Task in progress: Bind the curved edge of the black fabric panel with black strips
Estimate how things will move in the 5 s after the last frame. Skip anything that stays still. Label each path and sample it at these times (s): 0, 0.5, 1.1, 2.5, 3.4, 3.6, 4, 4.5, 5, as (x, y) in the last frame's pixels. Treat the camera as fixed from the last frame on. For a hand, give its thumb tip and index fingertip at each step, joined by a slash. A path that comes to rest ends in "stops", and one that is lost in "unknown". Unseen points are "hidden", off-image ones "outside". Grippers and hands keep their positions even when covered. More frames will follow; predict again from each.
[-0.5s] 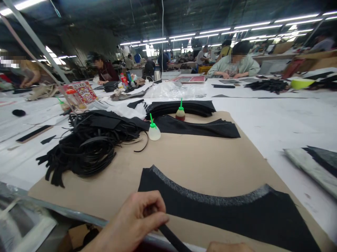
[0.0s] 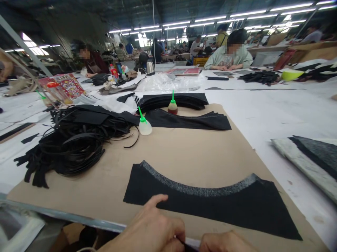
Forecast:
narrow black binding strip: (191, 248) (200, 230) (203, 213) (189, 196) (188, 194) (189, 194) (189, 194) (188, 196) (195, 203)
left hand: (176, 241)/outside (182, 215)/(182, 228) (185, 202)/(187, 210) (174, 187)/(177, 189) (174, 185)/(176, 188) (175, 184)/(176, 187) (174, 185)/(177, 188) (172, 184)/(175, 189) (173, 190)/(175, 194)

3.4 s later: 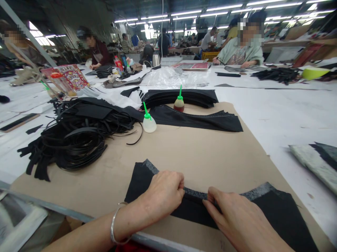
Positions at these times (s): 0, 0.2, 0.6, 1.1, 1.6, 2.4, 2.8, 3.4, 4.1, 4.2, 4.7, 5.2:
narrow black binding strip: (193, 199) (193, 199) (194, 199) (194, 201) (202, 209) (203, 218) (201, 209) (195, 202) (195, 201) (195, 201) (197, 198) (197, 197)
left hand: (179, 189)/(182, 192) (180, 189)/(181, 191) (179, 190)/(182, 193) (177, 189)/(180, 194) (178, 195)/(180, 200) (181, 198)/(180, 212) (179, 196)/(180, 200) (175, 191)/(177, 195) (174, 191)/(177, 194) (175, 190)/(178, 193) (178, 187)/(180, 190) (178, 186)/(180, 190)
right hand: (209, 198)/(213, 210) (210, 198)/(212, 209) (210, 198)/(211, 209) (212, 202)/(214, 213) (225, 214)/(231, 228) (224, 219)/(229, 233) (221, 211)/(225, 224) (216, 203)/(218, 214) (214, 201)/(216, 214) (213, 200)/(216, 212) (215, 199)/(219, 212) (215, 198)/(219, 211)

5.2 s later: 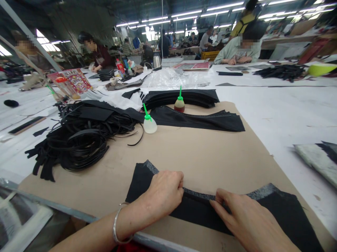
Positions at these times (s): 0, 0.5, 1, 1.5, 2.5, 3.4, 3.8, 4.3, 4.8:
narrow black binding strip: (197, 197) (197, 198) (197, 197) (195, 198) (198, 199) (199, 199) (198, 199) (198, 201) (221, 206)
left hand: (178, 187)/(180, 190) (177, 187)/(180, 191) (178, 186)/(180, 190) (177, 189)/(180, 193) (182, 192)/(180, 192) (182, 191)/(180, 191) (182, 190)/(179, 191) (180, 188)/(184, 184) (205, 219)/(216, 207)
right hand: (216, 199)/(220, 212) (215, 198)/(219, 211) (215, 198)/(219, 212) (209, 200)/(216, 217) (218, 198)/(224, 214) (217, 199)/(222, 214) (218, 198)/(221, 212) (219, 200)/(221, 208) (237, 203)/(246, 211)

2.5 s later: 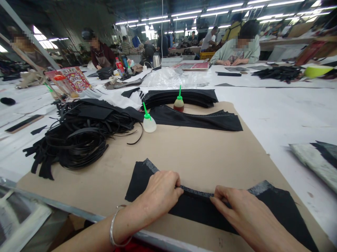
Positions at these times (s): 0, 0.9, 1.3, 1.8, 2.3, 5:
narrow black binding strip: (197, 196) (197, 196) (196, 196) (197, 198) (219, 203) (208, 202)
left hand: (181, 189)/(179, 189) (181, 188)/(179, 189) (181, 188)/(178, 189) (179, 186)/(184, 182) (204, 215)/(214, 203) (202, 224)/(209, 208)
right hand: (216, 196)/(221, 210) (216, 196)/(220, 211) (216, 195)/(219, 209) (217, 197)/(219, 205) (235, 200)/(243, 207) (248, 200)/(247, 198)

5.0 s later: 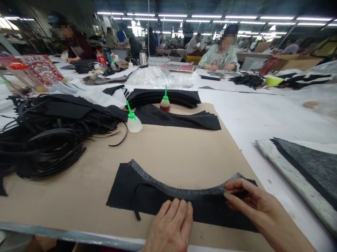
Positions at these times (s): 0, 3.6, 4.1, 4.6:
narrow black binding strip: (191, 198) hidden hidden (188, 246)
left hand: (185, 221)/(192, 204) outside/(199, 236) outside (174, 232)/(177, 248)

